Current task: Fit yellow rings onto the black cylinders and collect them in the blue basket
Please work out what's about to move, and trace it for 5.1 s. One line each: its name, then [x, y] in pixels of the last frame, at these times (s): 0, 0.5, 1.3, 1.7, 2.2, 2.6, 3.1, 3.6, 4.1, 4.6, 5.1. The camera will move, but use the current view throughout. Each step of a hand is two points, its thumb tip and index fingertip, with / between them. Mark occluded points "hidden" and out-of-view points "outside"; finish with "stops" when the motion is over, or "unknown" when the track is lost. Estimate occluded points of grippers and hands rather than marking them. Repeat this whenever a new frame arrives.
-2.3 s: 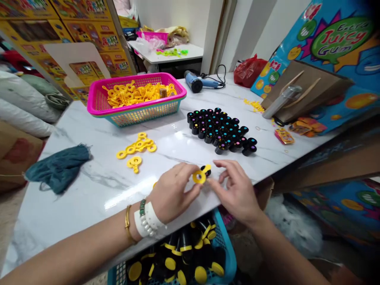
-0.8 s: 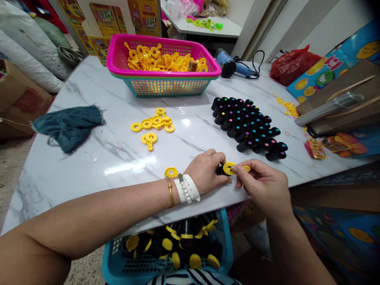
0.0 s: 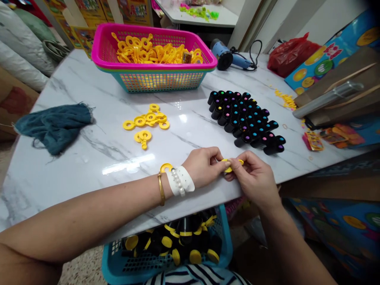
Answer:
yellow ring with tab: [228, 165] [225, 163] [226, 166] [222, 171] hidden hidden hidden hidden hidden hidden hidden
black cylinder: [226, 171] [220, 161] [218, 166] [218, 170] hidden hidden hidden hidden hidden hidden hidden
yellow ring with tab: [167, 168] [167, 168] [167, 168] [167, 168] [193, 168] [211, 165] [202, 158] [213, 171] [267, 196] [243, 191] [224, 187]
black cylinder with purple dot: hidden hidden hidden hidden [288, 147] [271, 153] [227, 168] [239, 175] [258, 178] [220, 177] [210, 183]
black cylinder with blue dot: [278, 141] [278, 141] [278, 141] [278, 141] [278, 141] [278, 146] [231, 157] [239, 162] [243, 164] stops
left hand: [231, 162]/[222, 166] [226, 170]/[228, 160] [224, 172]/[227, 165] [219, 174]/[218, 167] [191, 173]/[194, 166] [212, 172]/[209, 163] [207, 163]/[203, 155] [215, 176]/[214, 166] [260, 230]/[244, 186] [220, 184]/[218, 173] [212, 190]/[212, 178]
right hand: [229, 158]/[234, 166] [230, 161]/[230, 164] [241, 158]/[234, 161] [220, 163]/[220, 158] [238, 195]/[238, 184] [275, 144]/[279, 138] [226, 156]/[225, 150] [250, 159]/[243, 150] [257, 194]/[250, 194] [235, 188]/[235, 181] [228, 191]/[233, 189]

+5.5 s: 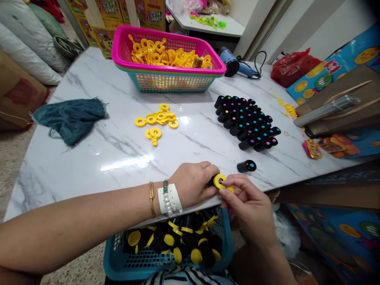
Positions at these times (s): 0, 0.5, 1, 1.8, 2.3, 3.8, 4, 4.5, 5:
black cylinder with blue dot: [246, 166] [246, 166] [246, 166] [246, 166] [246, 166] [246, 166] [246, 166] [232, 169] [228, 169]
yellow ring with tab: [155, 132] [155, 132] [155, 132] [155, 132] [155, 132] [232, 184] [273, 173] [252, 167] [236, 170]
left hand: [218, 189]/[217, 178] [218, 190]/[214, 179] [223, 175]/[216, 182] [220, 191]/[218, 183] [220, 192]/[215, 181] [227, 195]/[223, 182] [232, 171]/[224, 164] [233, 177]/[234, 167] [237, 179]/[237, 169]
right hand: [223, 190]/[226, 186] [226, 183]/[226, 177] [219, 181]/[223, 181] [227, 188]/[224, 177] [215, 180]/[215, 177] [232, 198]/[227, 197] [275, 175]/[268, 172] [257, 168]/[253, 163] [240, 164]/[239, 166]

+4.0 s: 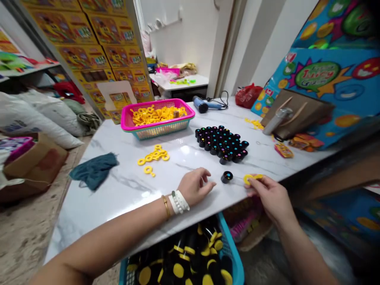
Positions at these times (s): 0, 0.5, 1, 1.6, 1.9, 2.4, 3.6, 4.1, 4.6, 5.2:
black cylinder with blue dot: [227, 177] [217, 183] [214, 184] [217, 187] [217, 188] [214, 190] [214, 187] [214, 191] [211, 196] hidden
yellow ring with tab: [249, 180] [233, 178] [221, 184] [222, 184] [222, 184] [220, 182] [220, 187] [220, 190] [218, 194] hidden
yellow ring with tab: [148, 169] [148, 169] [148, 169] [148, 169] [148, 169] [148, 169] [148, 169] [148, 169] [148, 169] [176, 174]
left hand: [214, 184]/[209, 180] [219, 190]/[219, 182] [222, 191]/[221, 183] [222, 182]/[226, 187] [222, 180]/[224, 188] [219, 185]/[214, 168] [221, 195]/[220, 184] [222, 201]/[220, 193] [221, 209]/[216, 193] [173, 178]/[177, 176]
right hand: [248, 181]/[248, 180] [232, 178]/[232, 175] [219, 178]/[221, 180] [219, 183]/[220, 179] [219, 182]/[223, 180] [218, 183]/[220, 181] [225, 179]/[223, 182] [215, 186]/[214, 181] [216, 201]/[216, 196] [211, 208]/[208, 211]

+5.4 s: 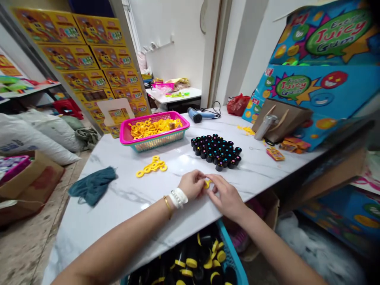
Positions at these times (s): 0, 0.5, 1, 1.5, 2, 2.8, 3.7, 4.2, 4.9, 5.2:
yellow ring with tab: [207, 184] [221, 195] [224, 187] [208, 179] [208, 179] [210, 182] [211, 178] [210, 181] stops
black cylinder with purple dot: [219, 166] [219, 163] [204, 179] [200, 181] [200, 180] [203, 182] [204, 179] [202, 181] stops
left hand: [200, 179]/[203, 178] [228, 169]/[217, 163] [206, 184]/[205, 178] [209, 186]/[208, 185] [208, 186]/[209, 186] [208, 177]/[212, 186] [213, 181]/[216, 184] [212, 183]/[216, 183] [212, 186]/[214, 180] [213, 188]/[214, 186]
right hand: [210, 190]/[205, 176] [226, 195]/[219, 184] [223, 188]/[222, 192] [206, 174]/[211, 177] [205, 175]/[213, 177] [206, 178]/[213, 179] [209, 177]/[214, 178] [209, 178]/[215, 178] [208, 178]/[212, 179] [206, 180]/[211, 178]

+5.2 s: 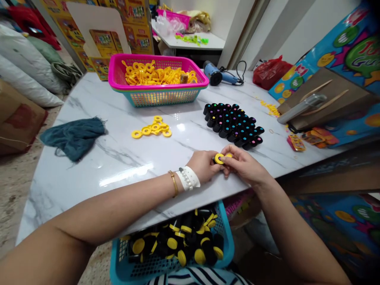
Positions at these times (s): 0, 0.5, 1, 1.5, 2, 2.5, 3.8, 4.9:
yellow ring with tab: [220, 158] [217, 158] [221, 163] [222, 173] hidden hidden hidden hidden
black cylinder with purple dot: [214, 160] [214, 159] [213, 163] [217, 176] hidden hidden hidden hidden
black cylinder with pink dot: hidden hidden hidden hidden hidden hidden [242, 139] [232, 151]
left hand: [223, 166]/[222, 164] [221, 154]/[217, 160] [222, 170]/[219, 170] [220, 186]/[216, 174] [169, 133]/[163, 129] [167, 136]/[171, 133] [237, 156]/[232, 149] [231, 155]/[226, 152]
right hand: [219, 158]/[222, 156] [217, 158]/[221, 156] [229, 158]/[226, 160] [219, 170]/[220, 167] [210, 223]/[207, 226] [222, 201]/[221, 202] [255, 159]/[252, 153] [254, 153]/[254, 157]

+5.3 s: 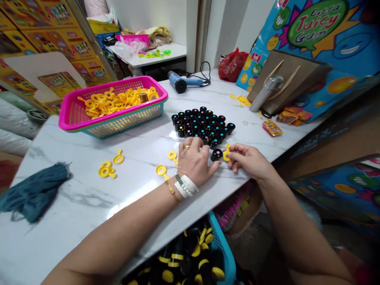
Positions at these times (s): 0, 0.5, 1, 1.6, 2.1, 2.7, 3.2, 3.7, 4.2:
yellow ring with tab: [227, 155] [237, 169] [226, 176] [226, 175] [225, 175] [193, 223] [154, 263] stops
black cylinder with pink dot: [217, 154] [225, 177] [220, 177] [221, 175] [220, 175] [189, 214] [151, 250] stops
black cylinder with pink dot: [201, 158] [194, 156] [194, 156] [194, 156] [194, 156] [183, 146] [173, 137] [163, 191] [158, 196]
yellow ring with tab: hidden [174, 184] [174, 184] [174, 184] [174, 184] [174, 184] [174, 186] [180, 191] [171, 190]
left hand: [219, 161]/[208, 151] [226, 184]/[221, 177] [233, 181]/[228, 183] [232, 183]/[229, 179] [234, 185]/[230, 181] [196, 179]/[194, 162] [179, 144]/[178, 138] [169, 199]/[169, 187] [172, 201]/[167, 194]
right hand: [225, 156]/[227, 155] [238, 170]/[242, 168] [226, 173]/[234, 172] [235, 168]/[234, 172] [222, 174]/[229, 170] [203, 223]/[206, 224] [178, 191]/[173, 183] [171, 196]/[169, 190] [156, 194]/[168, 187]

